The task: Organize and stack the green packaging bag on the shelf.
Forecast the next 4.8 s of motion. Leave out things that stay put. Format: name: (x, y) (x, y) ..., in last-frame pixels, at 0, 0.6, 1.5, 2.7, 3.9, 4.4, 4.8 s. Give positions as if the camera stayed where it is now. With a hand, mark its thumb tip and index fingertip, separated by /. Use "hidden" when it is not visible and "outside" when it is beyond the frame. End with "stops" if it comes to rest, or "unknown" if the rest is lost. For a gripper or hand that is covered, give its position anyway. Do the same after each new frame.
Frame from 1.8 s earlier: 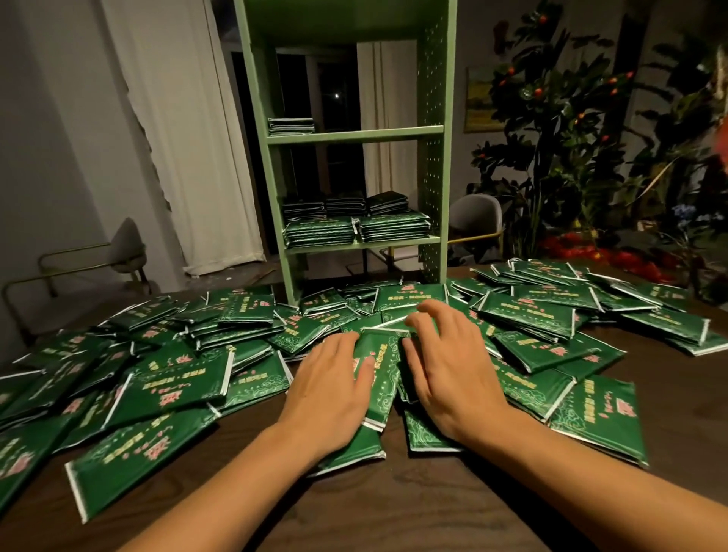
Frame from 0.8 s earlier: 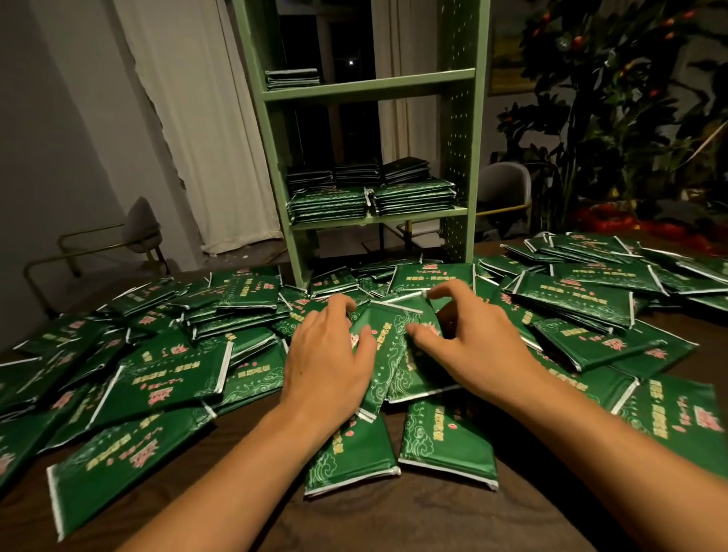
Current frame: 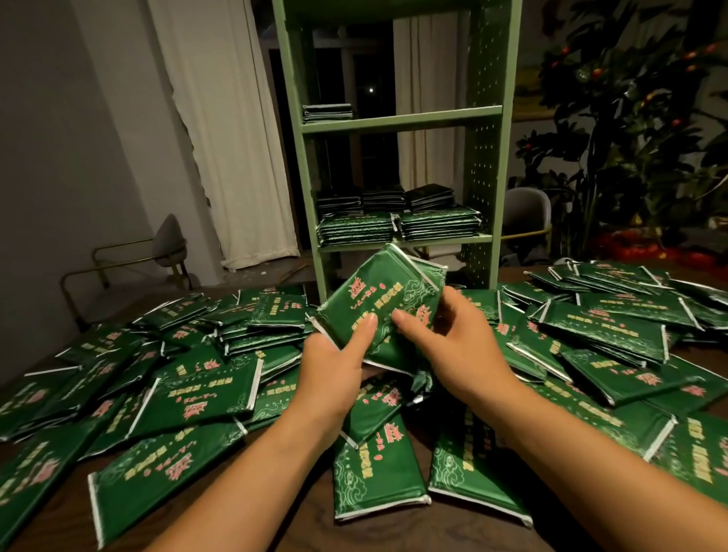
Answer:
bunch of green packets: (381, 307) (375, 293) (387, 328) (351, 336) (389, 315) (426, 330) (419, 325)
left hand: (374, 319)/(386, 320) (352, 313)/(361, 308) (382, 331)/(391, 330) (342, 323)/(337, 344) (366, 327)/(372, 288) (400, 378)/(414, 313) (405, 339)/(399, 311)
right hand: (393, 316)/(405, 308) (413, 330)/(416, 321) (421, 324)/(423, 304) (387, 447)/(357, 390) (447, 338)/(442, 327) (453, 332)/(448, 327) (434, 334)/(431, 324)

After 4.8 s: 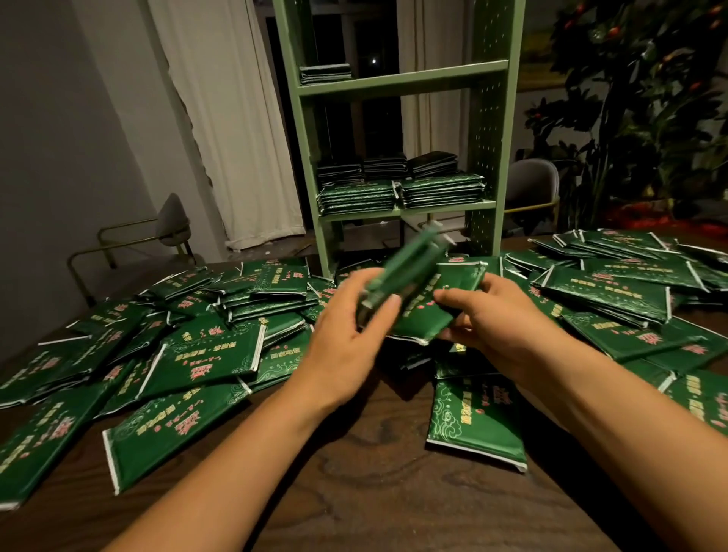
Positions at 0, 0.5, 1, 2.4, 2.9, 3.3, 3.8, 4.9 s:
bunch of green packets: (419, 287) (390, 303) (369, 354) (388, 213) (376, 185) (362, 169) (355, 172) (356, 172)
left hand: (405, 299)/(399, 273) (357, 327)/(371, 310) (336, 287)/(338, 292) (366, 199)/(360, 209) (362, 169)/(365, 179) (329, 193)/(336, 206) (354, 182)/(347, 191) (367, 216)/(366, 219)
right hand: (434, 297)/(432, 287) (407, 322)/(416, 258) (366, 370)/(373, 281) (416, 189)/(424, 192) (421, 204)/(408, 165) (401, 180)/(396, 151) (376, 205)/(384, 192) (421, 236)/(425, 235)

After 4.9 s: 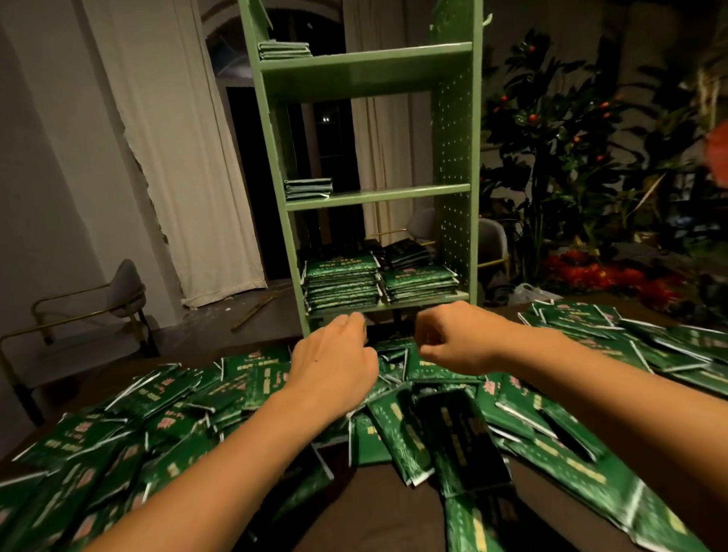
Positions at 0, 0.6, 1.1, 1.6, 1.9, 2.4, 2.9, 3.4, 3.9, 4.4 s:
bunch of green packets: (461, 438) (449, 441) (448, 453) (446, 434) (375, 392) (354, 383) (395, 408) (319, 380) (326, 388) (330, 390)
green packet: (483, 524) (483, 524) (464, 548) (463, 544) (401, 454) (397, 401) hidden hidden hidden hidden
left hand: (365, 336)/(364, 338) (404, 431)/(396, 414) (418, 447)/(411, 422) (426, 418)/(416, 434) (397, 413)/(400, 414) (365, 399)/(361, 393) (421, 437)/(383, 404) (302, 386)/(305, 394) (306, 388)/(316, 401) (306, 389)/(314, 408)
right hand: (416, 352)/(419, 348) (453, 478)/(477, 408) (471, 510)/(481, 429) (472, 494)/(471, 475) (409, 416)/(423, 377) (418, 417)/(413, 414) (418, 426)/(414, 407) (428, 416)/(447, 409) (387, 492)/(397, 445) (400, 512)/(400, 424)

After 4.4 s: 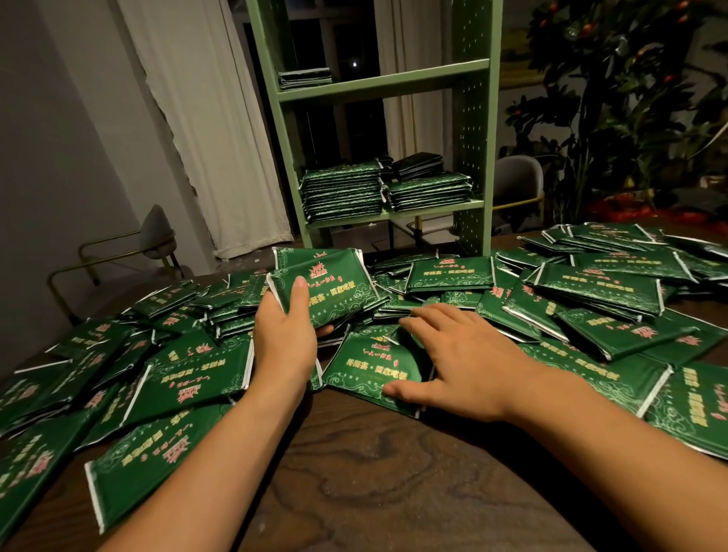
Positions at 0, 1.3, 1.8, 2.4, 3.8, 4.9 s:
bunch of green packets: (324, 286) (363, 281) (383, 293) (360, 293) (381, 267) (427, 173)
left hand: (294, 276)/(302, 294) (302, 279)/(300, 273) (342, 269)/(356, 268) (339, 269)/(333, 283) (365, 263)/(367, 264) (430, 149)/(435, 169)
right hand: (382, 387)/(394, 318) (419, 258)/(419, 264) (409, 284)/(404, 288) (400, 320)/(380, 301) (401, 269)/(410, 257) (479, 180)/(470, 151)

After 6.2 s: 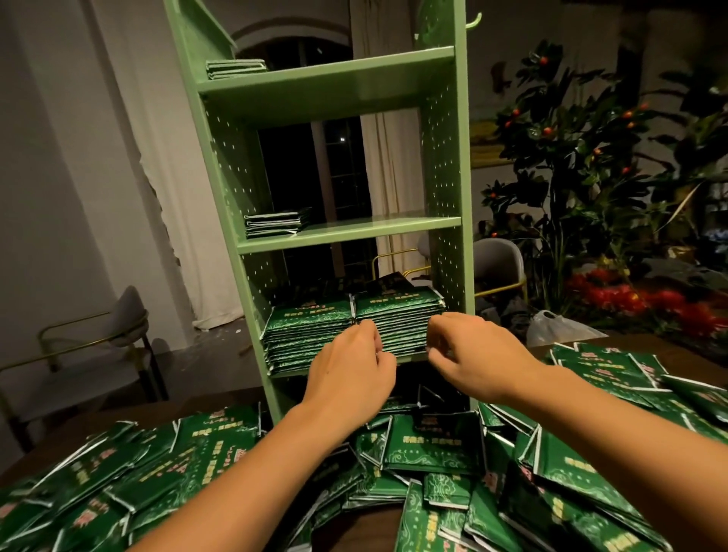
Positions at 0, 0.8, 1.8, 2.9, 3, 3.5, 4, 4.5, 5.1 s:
bunch of green packets: hidden (608, 509) outside outside outside outside outside outside outside
left hand: (382, 346)/(381, 351) (552, 480)/(508, 429) (456, 531)/(415, 475) (303, 499)/(335, 529) (301, 499)/(328, 536) (230, 478)/(296, 506) outside/(342, 511) (340, 516)/(350, 498) outside/(365, 528)
right hand: (422, 343)/(430, 343) outside/(614, 432) outside/(512, 512) outside outside outside outside/(403, 475) outside (409, 511)/(408, 500)

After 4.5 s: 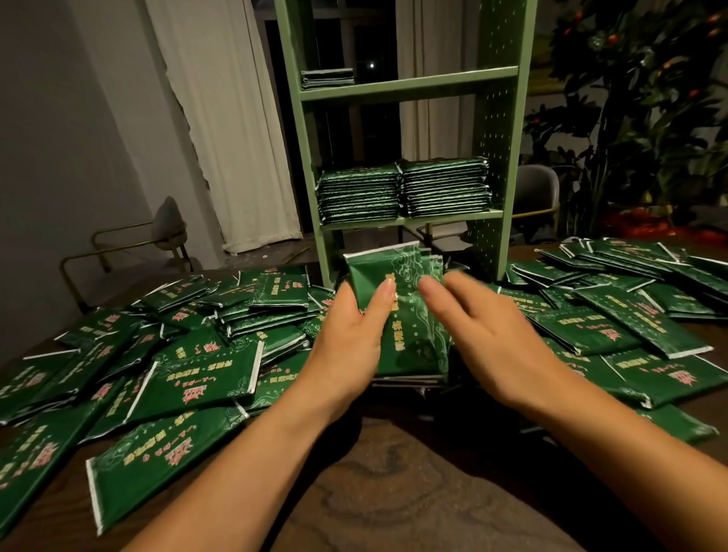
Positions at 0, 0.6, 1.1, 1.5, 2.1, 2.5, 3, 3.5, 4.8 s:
bunch of green packets: (398, 313) (422, 310) (334, 280) (337, 283) (351, 298) (336, 283) (388, 302) (388, 305) (372, 336)
left hand: (397, 278)/(401, 281) (429, 337)/(412, 305) (326, 275)/(337, 286) (331, 278)/(343, 289) (343, 288)/(327, 330) (330, 268)/(337, 309) (364, 288)/(379, 296) (378, 300)/(390, 290) (337, 269)/(350, 301)
right hand: (417, 285)/(444, 323) (451, 284)/(450, 281) (400, 371)/(415, 309) (388, 392)/(404, 343) (400, 376)/(441, 296) (414, 368)/(409, 271) (438, 323)/(420, 268) (422, 325)/(436, 307) (363, 381)/(385, 324)

